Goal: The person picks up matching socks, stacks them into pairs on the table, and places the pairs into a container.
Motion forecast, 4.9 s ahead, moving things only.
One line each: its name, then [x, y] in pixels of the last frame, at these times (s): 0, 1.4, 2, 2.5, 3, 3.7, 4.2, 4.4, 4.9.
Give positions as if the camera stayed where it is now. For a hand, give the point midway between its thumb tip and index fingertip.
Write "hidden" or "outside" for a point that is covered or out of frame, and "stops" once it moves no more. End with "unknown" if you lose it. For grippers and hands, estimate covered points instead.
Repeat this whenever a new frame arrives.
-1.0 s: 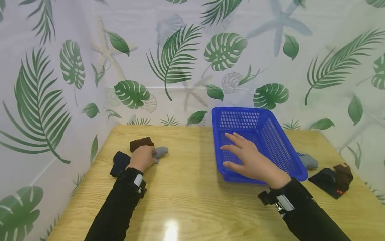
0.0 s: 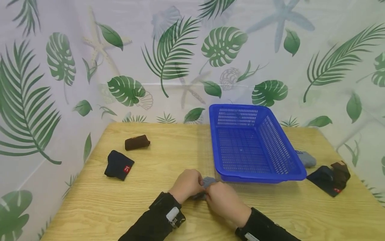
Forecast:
gray sock with blue logo: [206, 183] [196, 192] [196, 187] [203, 182] [190, 190] [194, 191] [198, 196] [204, 203] [205, 202]
left hand: [207, 182] [190, 182] [188, 178] [199, 180] [175, 184] [167, 189] unknown
right hand: [214, 190] [216, 187] [216, 195] [215, 197] [223, 198] [229, 202] [238, 199] [240, 188] [237, 182]

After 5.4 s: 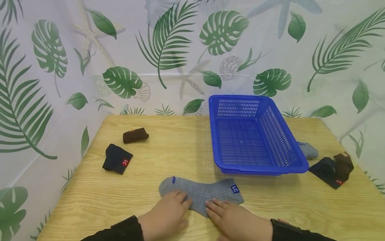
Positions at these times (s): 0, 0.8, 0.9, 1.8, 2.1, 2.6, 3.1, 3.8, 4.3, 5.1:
gray sock with blue logo: [307, 151] [307, 151] [307, 151] [307, 151] [306, 149] [303, 147] [334, 139] [219, 185] [215, 177] [200, 182]
left hand: [195, 201] [194, 203] [194, 200] [179, 178] [181, 178] [182, 182] [187, 178] [218, 188] [202, 174] [191, 164]
right hand: [215, 214] [228, 206] [229, 205] unknown

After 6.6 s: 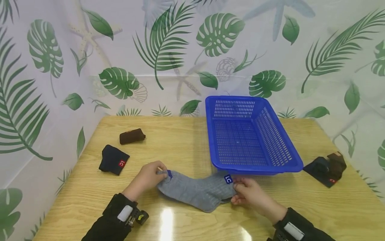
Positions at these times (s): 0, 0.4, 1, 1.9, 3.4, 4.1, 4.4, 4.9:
gray sock with blue logo: [199, 191] [200, 192] [200, 191] [197, 191] [200, 192] [201, 195] [212, 197] [254, 142]
left hand: [175, 169] [181, 177] [180, 177] [197, 201] [176, 169] [177, 176] [184, 174] [213, 158]
right hand: [235, 178] [233, 183] [233, 182] [214, 208] [236, 184] [242, 186] [254, 180] [290, 115]

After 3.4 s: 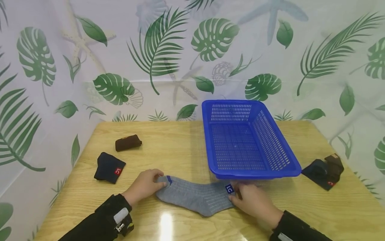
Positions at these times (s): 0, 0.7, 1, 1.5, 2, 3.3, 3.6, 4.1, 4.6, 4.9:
gray sock with blue logo: [197, 198] [199, 201] [209, 204] [250, 147] [246, 133] [242, 149] [241, 148] [245, 148] [238, 149] [238, 149]
left hand: [173, 174] [174, 182] [181, 180] [210, 164] [239, 152] [240, 160] [241, 160] [242, 149] [164, 155] [120, 153]
right hand: [234, 189] [240, 191] [251, 185] [286, 119] [261, 111] [249, 140] [244, 143] [244, 128] [248, 144] [239, 171]

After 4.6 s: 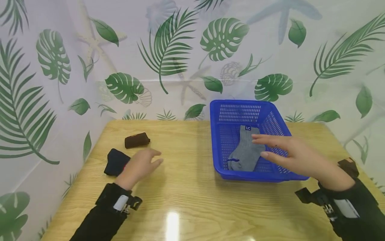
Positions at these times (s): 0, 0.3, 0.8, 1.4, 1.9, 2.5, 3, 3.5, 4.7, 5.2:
black sock with red logo: [116, 162] [120, 164] [154, 174] [209, 196] [205, 192] [206, 201] [210, 194] [209, 191] [204, 202] [209, 206]
left hand: [171, 153] [129, 150] [160, 162] [211, 185] [212, 192] [214, 194] [197, 185] [198, 177] [209, 219] [204, 214]
right hand: [256, 145] [247, 172] [225, 192] [212, 208] [216, 200] [217, 190] [230, 183] [236, 182] [213, 225] [219, 219]

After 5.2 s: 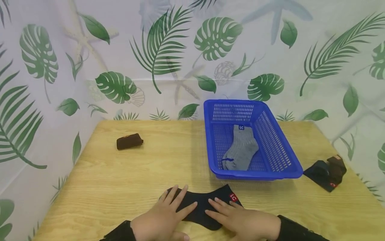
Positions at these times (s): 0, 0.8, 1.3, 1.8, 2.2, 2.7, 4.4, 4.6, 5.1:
black sock with red logo: [319, 174] [319, 174] [317, 176] [315, 178] [314, 154] [280, 159] [221, 195] [214, 196] [204, 205]
left hand: [200, 215] [196, 206] [187, 199] [185, 204] [186, 203] [205, 194] [214, 195] [197, 186] [183, 185]
right hand: [215, 219] [241, 210] unknown

